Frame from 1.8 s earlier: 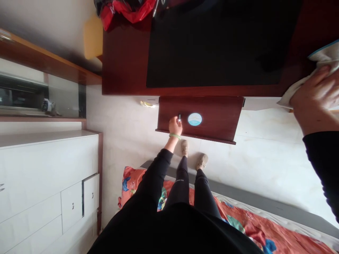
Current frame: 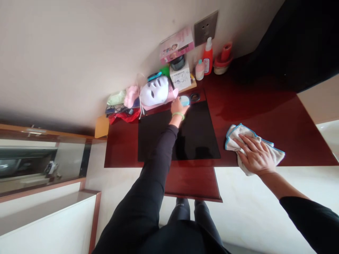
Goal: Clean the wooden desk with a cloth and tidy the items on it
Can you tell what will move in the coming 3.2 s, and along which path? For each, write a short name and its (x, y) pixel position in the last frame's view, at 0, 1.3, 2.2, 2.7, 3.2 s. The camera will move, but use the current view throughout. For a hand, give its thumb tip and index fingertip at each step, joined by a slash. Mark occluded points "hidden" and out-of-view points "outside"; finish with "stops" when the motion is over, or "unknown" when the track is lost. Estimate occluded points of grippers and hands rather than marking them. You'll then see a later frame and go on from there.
white cloth with blue trim: (252, 147) (252, 147) (254, 147) (232, 173) (214, 195)
small silver tube with black cap: hidden (178, 83) (186, 90) hidden hidden
left hand: (187, 106)/(180, 98) (182, 90)/(185, 89) (171, 151)/(176, 153) (149, 183)/(151, 179) (152, 186)/(153, 180)

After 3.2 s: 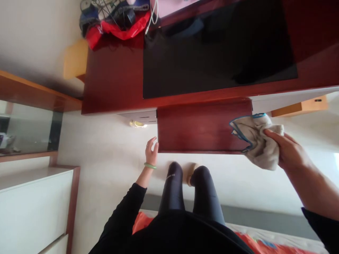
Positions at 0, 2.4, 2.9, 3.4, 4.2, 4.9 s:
white cloth with blue trim: (260, 140) hidden (175, 115) (172, 109) (189, 145) (223, 143)
left hand: (156, 143)/(156, 138) (163, 144)/(160, 137) (164, 145)/(161, 137) (162, 144)/(157, 135) (159, 148)/(153, 136) (159, 146)/(153, 136)

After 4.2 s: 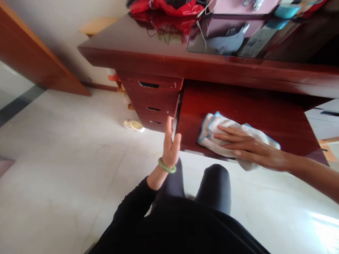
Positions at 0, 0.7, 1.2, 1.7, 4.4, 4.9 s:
white cloth with blue trim: (233, 140) (288, 149) outside (301, 136) hidden (273, 104)
left hand: (179, 133)/(171, 115) (179, 132)/(172, 114) (179, 131)/(175, 114) (179, 129)/(176, 114) (211, 147)/(224, 134) (212, 146)/(226, 132)
right hand: (233, 154)/(215, 143) (287, 167)/(265, 157) outside outside unknown

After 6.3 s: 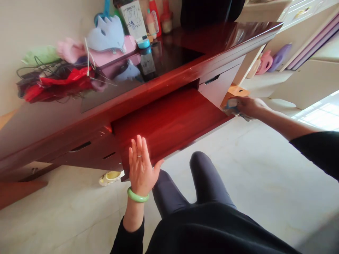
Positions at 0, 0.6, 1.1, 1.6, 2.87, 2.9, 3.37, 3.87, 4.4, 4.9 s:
white cloth with blue trim: (236, 107) (172, 142) (201, 128) (208, 124) (173, 138) (165, 141) (122, 168) (172, 120) (127, 149) (128, 139)
left hand: (163, 157)/(144, 137) (170, 164)/(146, 135) (170, 165)/(146, 134) (122, 180)/(108, 153) (111, 178)/(100, 155) (110, 178)/(100, 154) (98, 175)/(92, 155) (138, 163)/(135, 153) (137, 163)/(111, 162) (142, 159)/(136, 152)
right hand: (234, 101)/(231, 101) (173, 151)/(169, 145) (204, 134)/(198, 128) (213, 131)/(202, 123) (177, 141)/(169, 139) (171, 144)/(163, 143) (117, 179)/(113, 179) (170, 126)/(164, 117) (133, 154)/(123, 157) unknown

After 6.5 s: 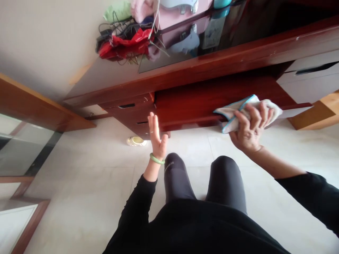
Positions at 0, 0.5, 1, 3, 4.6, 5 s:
white cloth with blue trim: (245, 113) (172, 118) (238, 107) (239, 118) (242, 106) (200, 110)
red wooden sliding keyboard tray: (221, 104) (221, 104) (221, 104) (221, 95) (214, 90) (215, 88)
left hand: (165, 137)/(156, 115) (162, 129)/(151, 112) (173, 125)/(164, 111) (177, 114)/(179, 113) (176, 95)/(170, 105) (174, 96)/(173, 101)
right hand: (225, 126)/(228, 110) (162, 132)/(149, 127) (229, 118)/(222, 118) (244, 95)/(241, 105) (252, 89)/(248, 92) unknown

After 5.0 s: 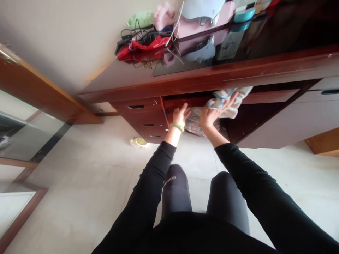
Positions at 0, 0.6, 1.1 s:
white cloth with blue trim: (210, 119) (162, 118) (176, 129)
left hand: (184, 102)/(182, 107) (154, 124)/(168, 121) (173, 124)/(171, 120)

